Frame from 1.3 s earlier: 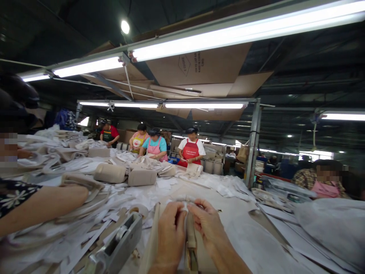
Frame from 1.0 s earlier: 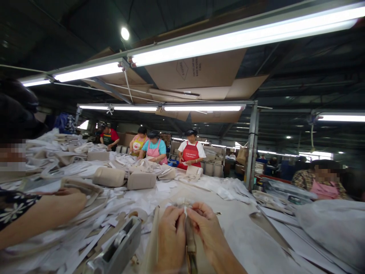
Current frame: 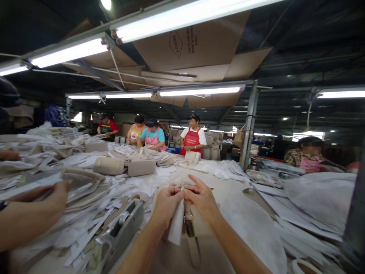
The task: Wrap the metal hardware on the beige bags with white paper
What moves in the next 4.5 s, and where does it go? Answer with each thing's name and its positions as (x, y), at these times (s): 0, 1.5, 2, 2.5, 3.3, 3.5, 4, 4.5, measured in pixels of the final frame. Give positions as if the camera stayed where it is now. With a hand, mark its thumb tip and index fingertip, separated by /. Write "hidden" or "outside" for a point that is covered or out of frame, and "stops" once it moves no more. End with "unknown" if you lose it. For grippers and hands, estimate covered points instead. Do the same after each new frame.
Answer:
beige flap bag with gold clasp: (193, 228) hidden hidden (189, 223) (186, 222) (189, 221) (191, 220) (190, 217)
white paper sheet: (177, 221) hidden hidden (184, 201) (185, 201) (185, 203) (185, 205) (179, 216)
right hand: (182, 191)/(187, 176) outside unknown

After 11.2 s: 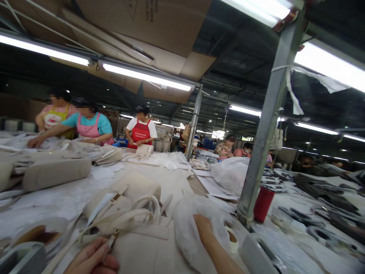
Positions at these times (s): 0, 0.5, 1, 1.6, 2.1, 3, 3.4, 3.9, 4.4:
small white paper piece: hidden hidden hidden outside (108, 260) (109, 271) (111, 273) (114, 268) (113, 267)
right hand: (191, 219)/(191, 224) (203, 212)/(204, 219) (208, 210)/(215, 215) (117, 273)/(119, 254) (116, 245)/(122, 232) (115, 253)/(120, 243) (114, 257)/(119, 249) (119, 258)/(129, 245) (115, 255)/(126, 248)

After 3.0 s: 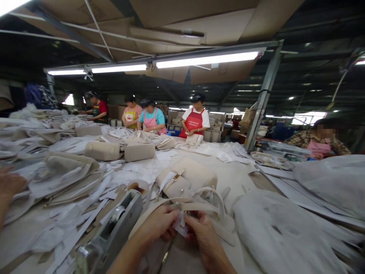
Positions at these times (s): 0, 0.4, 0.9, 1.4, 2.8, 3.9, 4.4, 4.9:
beige zippered bag with handles: (185, 244) (187, 247) (187, 248) (186, 247) (185, 245) (187, 251) stops
small white paper piece: (181, 225) (182, 228) (183, 225) (182, 224) (184, 215) (180, 227) stops
left hand: (182, 212)/(179, 220) (185, 223)/(181, 221) (181, 224)/(181, 220) (181, 222)/(181, 220) (182, 218)/(184, 225) (183, 217)/(183, 221) (186, 217)/(183, 220) (184, 218)/(182, 220)
right hand: (184, 215)/(186, 209) (183, 218)/(185, 213) (187, 220)/(192, 214) (183, 217)/(190, 215) (185, 205)/(185, 214) (183, 210)/(184, 210) (184, 215)/(187, 215) (183, 217)/(186, 215)

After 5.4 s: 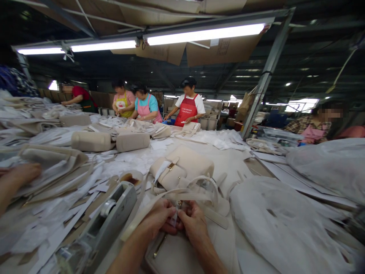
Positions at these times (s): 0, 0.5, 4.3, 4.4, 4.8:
beige zippered bag with handles: (180, 240) (180, 240) (186, 234) (187, 233) (183, 228)
small white paper piece: (175, 216) (175, 216) (174, 207) (174, 207) (177, 205)
left hand: (175, 209)/(175, 210) (176, 209)/(175, 210) (184, 202)/(176, 211) (184, 202)/(176, 211) (180, 207)/(179, 213)

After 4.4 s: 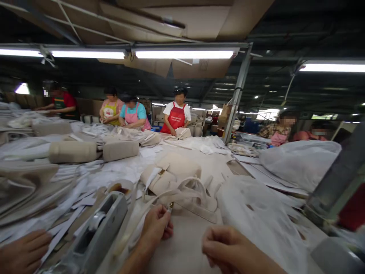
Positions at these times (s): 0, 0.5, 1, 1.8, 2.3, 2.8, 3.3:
beige zippered bag with handles: (181, 236) (177, 231) (177, 231) (176, 235) (176, 236) (176, 240) (174, 240)
left hand: (177, 206)/(170, 216) (174, 212)/(173, 218) (172, 215)/(172, 211) (172, 207)/(169, 210) (169, 207)/(165, 207) (169, 208)/(165, 207) (171, 206)/(167, 207)
right hand: (198, 240)/(202, 248) (174, 209)/(176, 214) (173, 209)/(176, 214) (172, 213)/(176, 207) (172, 208)/(175, 206) (172, 203)/(172, 206) (173, 208)/(175, 211)

